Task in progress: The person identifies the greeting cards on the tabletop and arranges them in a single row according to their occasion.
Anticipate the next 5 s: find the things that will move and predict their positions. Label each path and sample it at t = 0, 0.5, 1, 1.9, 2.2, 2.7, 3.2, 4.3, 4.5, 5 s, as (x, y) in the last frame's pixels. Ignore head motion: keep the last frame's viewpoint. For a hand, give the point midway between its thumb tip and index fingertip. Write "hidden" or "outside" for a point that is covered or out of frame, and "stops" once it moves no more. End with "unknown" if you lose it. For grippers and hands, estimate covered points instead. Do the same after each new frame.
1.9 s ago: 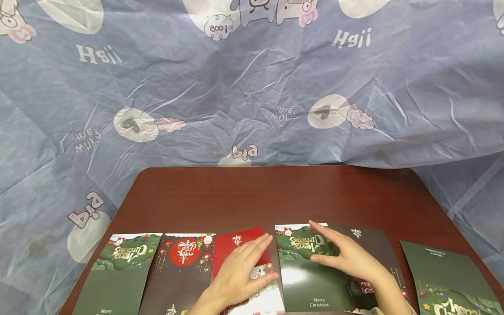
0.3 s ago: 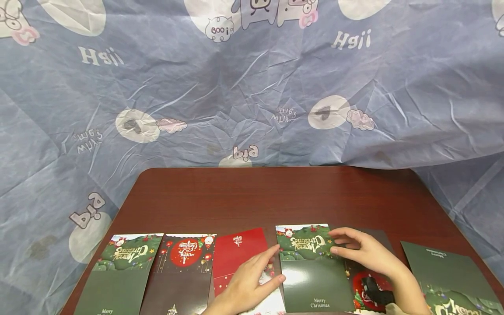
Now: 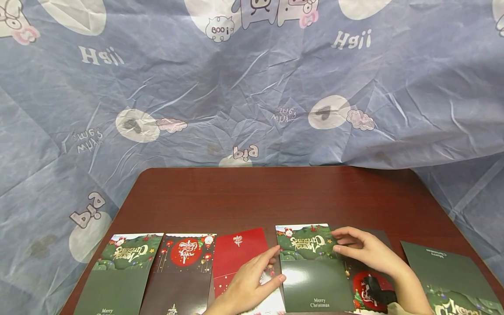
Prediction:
right hand: (340, 242) (344, 242) (348, 244) (346, 248) (344, 248) (344, 251) (344, 253) (345, 247) (346, 246) (349, 243)

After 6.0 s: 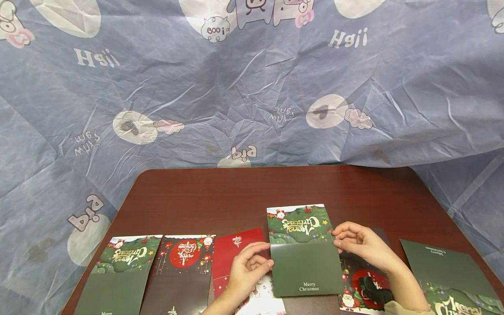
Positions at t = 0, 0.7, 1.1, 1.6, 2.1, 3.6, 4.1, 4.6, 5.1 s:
green Christmas card: (303, 248) (295, 243) (291, 240) (285, 237) (280, 235) (269, 229) (267, 227) (263, 226) (255, 223)
left hand: (277, 256) (269, 248) (265, 243) (259, 238) (254, 236) (244, 228) (241, 226) (238, 224) (229, 220)
right hand: (342, 239) (333, 238) (329, 234) (324, 234) (319, 233) (308, 231) (306, 229) (302, 229) (293, 228)

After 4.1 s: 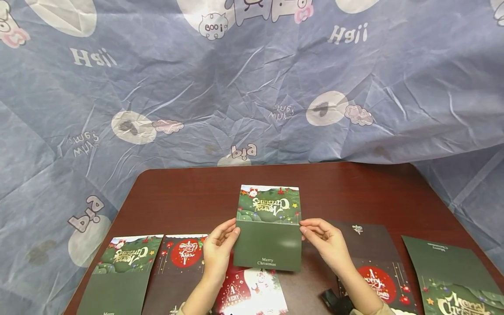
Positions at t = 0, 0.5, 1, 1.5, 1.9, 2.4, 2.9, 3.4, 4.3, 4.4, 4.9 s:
green Christmas card: (269, 226) (264, 225) (256, 222) (247, 220) (243, 217) (236, 213) (227, 210) (216, 205) (193, 201) (189, 200) (176, 195)
left hand: (242, 225) (239, 223) (230, 220) (222, 216) (217, 214) (209, 212) (201, 208) (188, 206) (166, 202) (162, 201) (150, 196)
right hand: (307, 228) (303, 228) (294, 227) (286, 223) (280, 223) (277, 227) (274, 232) (274, 236) (271, 241) stops

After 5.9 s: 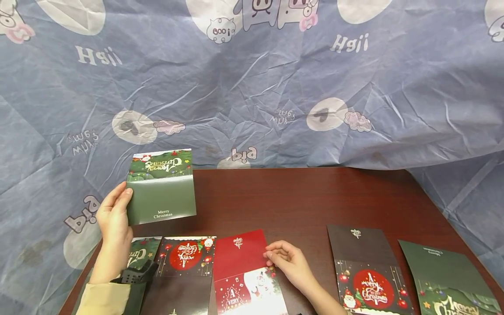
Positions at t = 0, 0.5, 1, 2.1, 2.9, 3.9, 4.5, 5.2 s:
green Christmas card: (161, 185) (156, 183) (154, 184) (146, 189) (143, 194) (143, 200) stops
left hand: (134, 185) (130, 183) (130, 183) (125, 186) (121, 191) (123, 199) (122, 199) (116, 190)
right hand: (273, 253) (274, 256) (276, 259) (286, 260) (315, 257) (342, 256) (356, 258) (363, 259)

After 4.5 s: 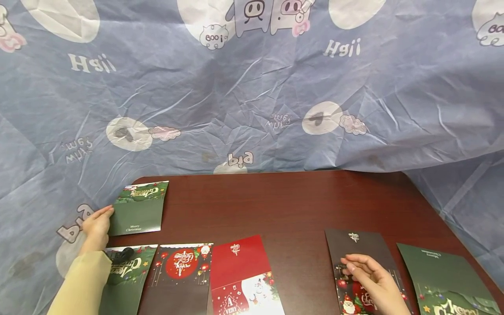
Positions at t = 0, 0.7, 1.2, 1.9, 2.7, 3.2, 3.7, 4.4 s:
left hand: (117, 206) (111, 197) (120, 191) (158, 185) (210, 197) (227, 202) (242, 209) (268, 217)
right hand: (354, 261) (361, 262) (362, 260) (364, 261) (368, 259) (373, 260) (378, 260) (387, 258)

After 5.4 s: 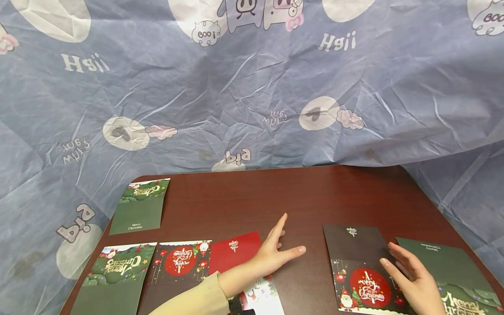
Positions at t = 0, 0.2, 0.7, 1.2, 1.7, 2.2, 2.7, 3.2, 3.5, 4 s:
dark brown Christmas card with red circle: (364, 265) (364, 265) (364, 265) (364, 265) (364, 265) (360, 267) (357, 269) (356, 269) (355, 268) (350, 265)
left hand: (301, 230) (308, 233) (321, 242) (330, 249) (332, 252) (334, 257) (335, 260) (335, 261) (334, 260) (332, 257)
right hand: (392, 251) (394, 252) (393, 253) (392, 253) (393, 254) (393, 257) (390, 260) stops

